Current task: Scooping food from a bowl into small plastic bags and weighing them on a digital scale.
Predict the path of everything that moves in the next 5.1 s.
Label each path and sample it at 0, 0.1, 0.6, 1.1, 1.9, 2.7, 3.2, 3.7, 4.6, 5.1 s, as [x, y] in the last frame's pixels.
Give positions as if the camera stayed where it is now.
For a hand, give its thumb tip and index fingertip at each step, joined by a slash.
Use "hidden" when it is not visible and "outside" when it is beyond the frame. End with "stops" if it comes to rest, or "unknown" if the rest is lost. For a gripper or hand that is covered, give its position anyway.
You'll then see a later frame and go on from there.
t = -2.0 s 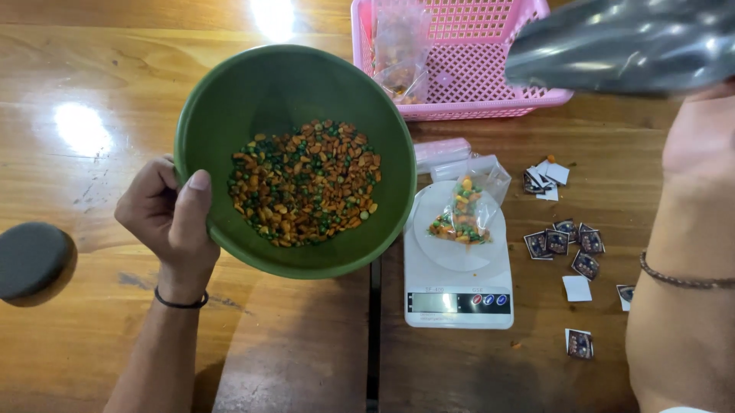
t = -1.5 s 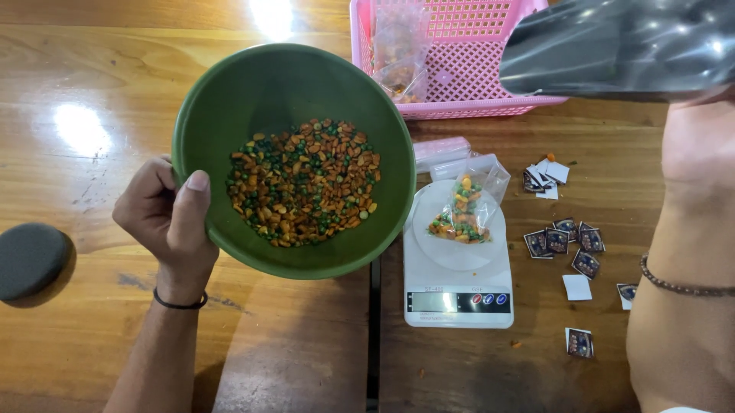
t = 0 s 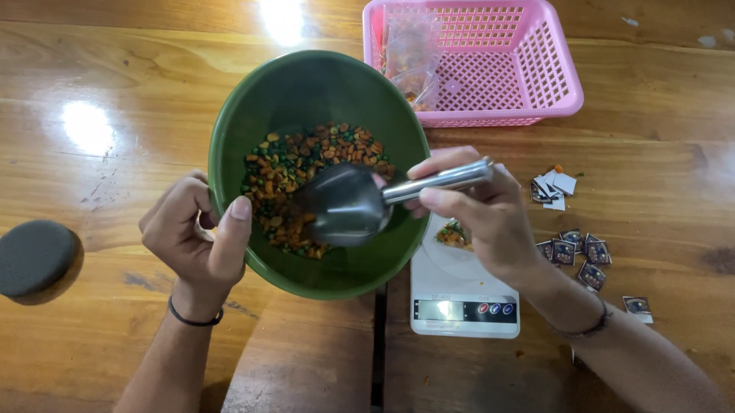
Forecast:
green plastic bowl of snack mix: [319, 174] [319, 174] [317, 174] [316, 175] [315, 174] [313, 174] [304, 167] [305, 163] [300, 162] [286, 160]
metal scoop: [356, 204] [345, 207] [348, 197] [414, 138] [589, 101] [639, 80] hidden hidden [366, 211] [298, 147]
left hand: [242, 198]/[212, 234] [241, 197]/[213, 234] [237, 193]/[208, 232] [233, 192]/[204, 233] [229, 188]/[201, 229] [224, 184]/[199, 226] [206, 174]/[189, 214] [210, 169]/[193, 209] [195, 162]/[181, 202] [186, 160]/[159, 202]
right hand: [423, 194]/[414, 178] [411, 199]/[400, 179] [432, 179]/[414, 162] [521, 126]/[498, 116] [689, 42]/[672, 52] outside unknown

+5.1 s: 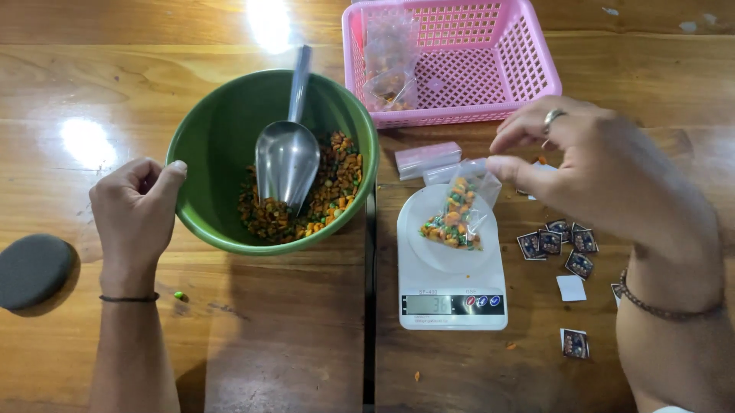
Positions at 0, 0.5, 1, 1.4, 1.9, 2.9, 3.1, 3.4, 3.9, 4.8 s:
small clear bag of snack mix: [461, 211] [456, 209] [407, 276] [393, 287] [392, 290] [251, 172] [250, 174] [254, 179] [458, 196] [465, 206]
left hand: [175, 166]/[149, 206] [257, 189]/[246, 201] [413, 318]/[385, 225] [411, 311]/[424, 275] [386, 281]/[414, 275] [227, 175]/[196, 193] [227, 182]/[196, 194] [233, 189]/[212, 201] [454, 202]/[464, 176] [408, 261]/[397, 183]
right hand: [494, 171]/[492, 159] [469, 205]/[474, 203] [431, 280]/[429, 261] [428, 291]/[392, 279] [439, 286]/[431, 275] [460, 279]/[451, 266] [459, 276]/[450, 263] [461, 279]/[448, 263] [544, 264]/[528, 250] unknown

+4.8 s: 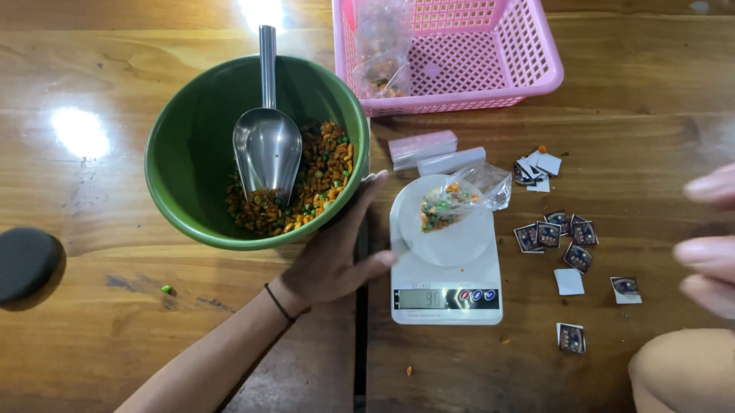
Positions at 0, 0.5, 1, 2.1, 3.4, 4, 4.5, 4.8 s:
small clear bag of snack mix: [459, 198] [459, 198] [459, 198] [439, 204] [346, 119] [339, 134] [446, 182] [447, 216]
left hand: [401, 257]/[390, 176] [389, 251]/[381, 178] [392, 251]/[386, 185] [401, 252]/[389, 180] [391, 247]/[389, 199] [395, 244]/[390, 194] [398, 244]/[392, 186] [400, 243]/[394, 188]

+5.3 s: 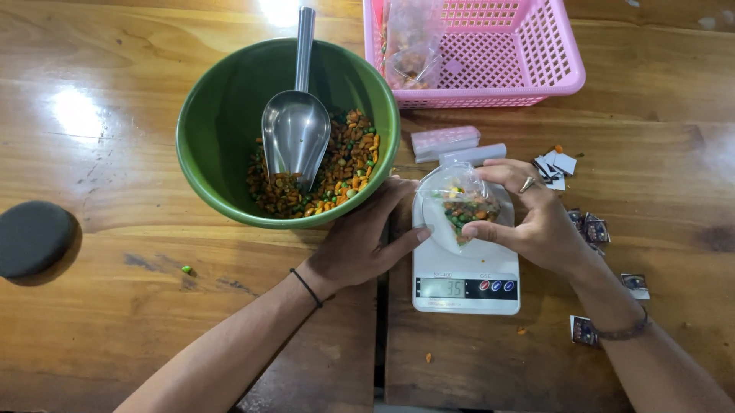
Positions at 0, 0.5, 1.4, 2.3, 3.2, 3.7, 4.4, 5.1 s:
small clear bag of snack mix: [466, 204] [467, 202] [467, 202] [454, 226] [454, 262] [440, 313] [450, 326] [441, 322]
left hand: [428, 231]/[421, 179] [427, 230]/[419, 184] [427, 229]/[419, 186] [435, 245]/[439, 198] [430, 279]/[451, 219] [447, 320]/[451, 301] [439, 327]/[422, 332] [446, 326]/[419, 319]
right hand: [466, 234]/[476, 174] [591, 155]/[560, 128] [547, 172]/[536, 138] [453, 266]/[475, 186] [479, 288]/[481, 288] [457, 347]/[455, 340] [460, 326]/[472, 324] [458, 307]/[465, 307]

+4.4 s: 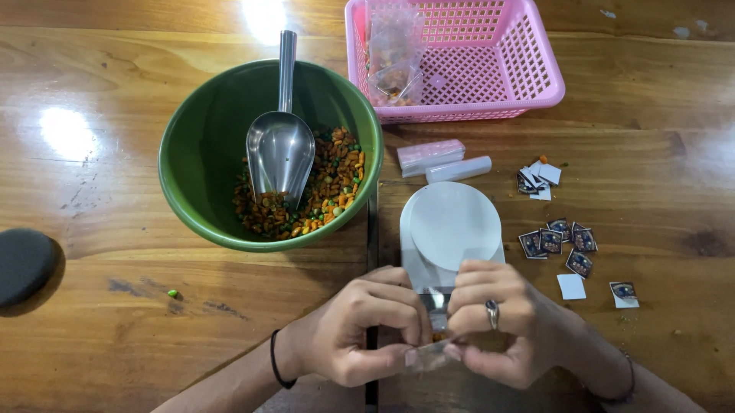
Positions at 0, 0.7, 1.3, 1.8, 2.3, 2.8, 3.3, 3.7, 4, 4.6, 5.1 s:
small clear bag of snack mix: [433, 348] [424, 342] [419, 333] [437, 310] [429, 311] [441, 266] [447, 275] [475, 229] [466, 223] [468, 237] [463, 226]
left hand: [422, 349]/[406, 353] [431, 346]/[404, 340] [431, 334]/[400, 325] [441, 337]/[415, 326] [438, 338]/[416, 266] [418, 289]/[411, 247] [417, 287]/[415, 251] [417, 281]/[416, 242] [408, 273]/[414, 248] [412, 273]/[419, 256] [409, 271]/[418, 257]
right hand: [444, 346]/[456, 343] [442, 325]/[450, 326] [434, 328]/[446, 322] [434, 367]/[415, 248] [422, 337]/[415, 303] [432, 306]/[425, 252] [438, 306]/[434, 240] [468, 253]/[470, 219] [463, 249]/[464, 213] [454, 259]/[461, 207] [462, 239]/[464, 207]

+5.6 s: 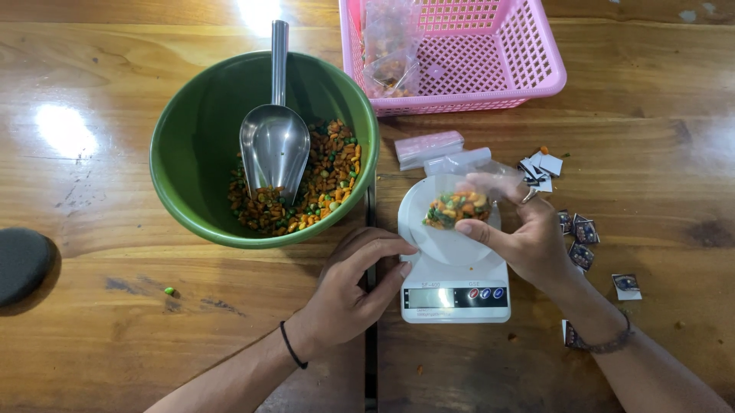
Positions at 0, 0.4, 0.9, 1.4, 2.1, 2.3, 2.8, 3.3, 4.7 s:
small clear bag of snack mix: [464, 201] [459, 187] [460, 187] [460, 186] [461, 190] [475, 163] [492, 72] [404, 70] [388, 79]
bunch of filled clear snack bags: [390, 47] [390, 47] [390, 47] [390, 47] [390, 47] [390, 47] [404, 39] [395, 28] [397, 23]
left hand: [406, 267]/[415, 250] [405, 265]/[412, 251] [405, 264]/[413, 251] [406, 265]/[413, 251] [408, 264]/[418, 252] [436, 277]/[444, 270] [388, 95]/[379, 80] [374, 25]/[371, 34] [375, 31]/[378, 44]
right hand: [463, 229]/[471, 184] [462, 212]/[466, 176] [473, 202]/[468, 173] [496, 185]/[494, 154] [480, 178]/[473, 175] [501, 158]/[492, 154] [515, 65]/[513, 54] [437, 68]/[424, 57] [407, 93]/[397, 81]

